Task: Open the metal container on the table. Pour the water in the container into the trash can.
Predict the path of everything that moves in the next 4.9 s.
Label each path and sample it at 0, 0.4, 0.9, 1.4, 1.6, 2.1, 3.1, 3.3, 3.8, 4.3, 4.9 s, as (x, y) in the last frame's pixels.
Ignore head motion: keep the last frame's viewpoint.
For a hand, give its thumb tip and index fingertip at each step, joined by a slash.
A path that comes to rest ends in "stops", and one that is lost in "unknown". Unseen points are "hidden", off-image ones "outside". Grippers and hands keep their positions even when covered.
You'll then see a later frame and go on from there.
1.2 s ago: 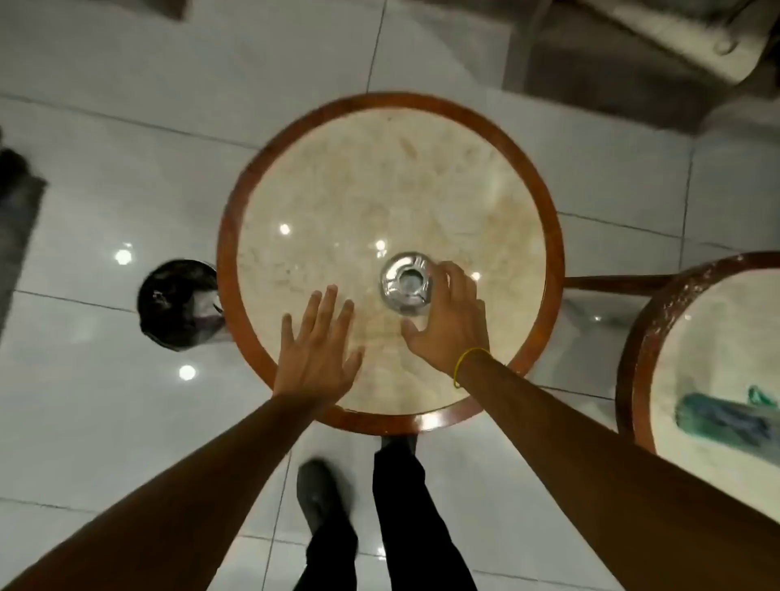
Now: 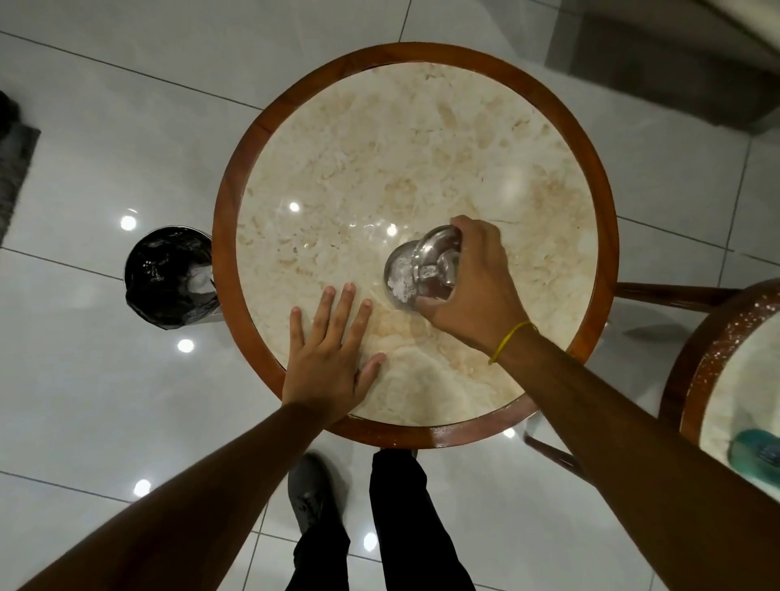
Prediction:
round notched metal lid: (439, 261) (505, 266) (503, 270) (511, 273) stops
shallow round metal container: (414, 275) (414, 275) (414, 275) (405, 273) (341, 235) (86, 238) (82, 286) (77, 281) (75, 271) (85, 269) (121, 237)
left hand: (378, 350)/(359, 297) (377, 351)/(360, 296) (378, 351)/(360, 297) (380, 352)/(362, 300) (381, 351)/(365, 299) (376, 349)/(360, 297) (371, 362)/(356, 313) (371, 360)/(355, 312) (376, 355)/(355, 310) (378, 355)/(352, 309) (374, 352)/(352, 302)
right hand: (416, 301)/(454, 224) (483, 297)/(528, 229) (477, 292)/(506, 245) (440, 268)/(440, 257) (389, 230)/(382, 216) (133, 223)/(118, 210) (127, 265)/(104, 258) (126, 265)/(99, 256) (116, 258)/(96, 248) (123, 258)/(104, 249) (152, 238)/(144, 220)

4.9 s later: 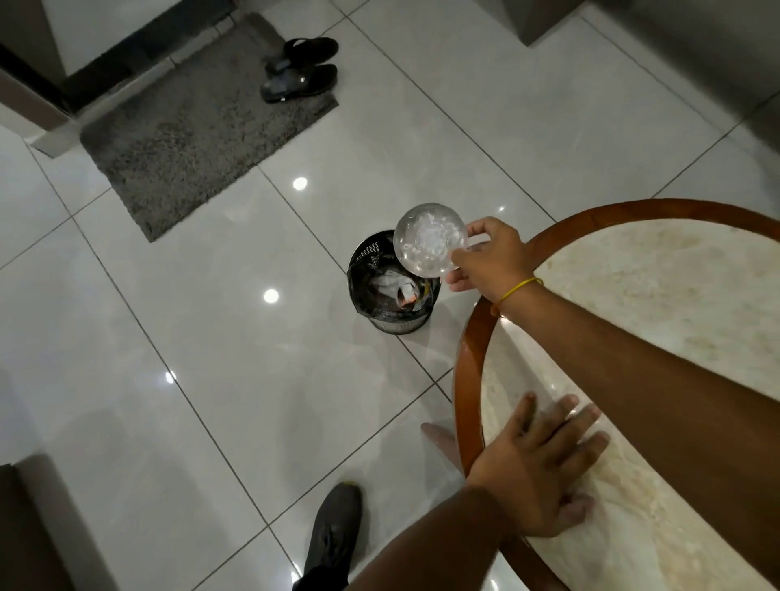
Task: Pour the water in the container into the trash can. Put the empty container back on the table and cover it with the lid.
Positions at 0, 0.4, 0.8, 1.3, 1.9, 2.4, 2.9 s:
round notched metal lid: (777, 510) (777, 510) (777, 510) (777, 510) (764, 494) (751, 477) (678, 449)
shallow round metal container: (430, 240) (564, 306) (667, 433) (677, 451) stops
right hand: (453, 255)/(460, 238) (592, 321)/(589, 320) (706, 455)/(704, 453) (719, 490)/(725, 491) (740, 530)/outside (736, 510)/outside (663, 487)/(711, 418)

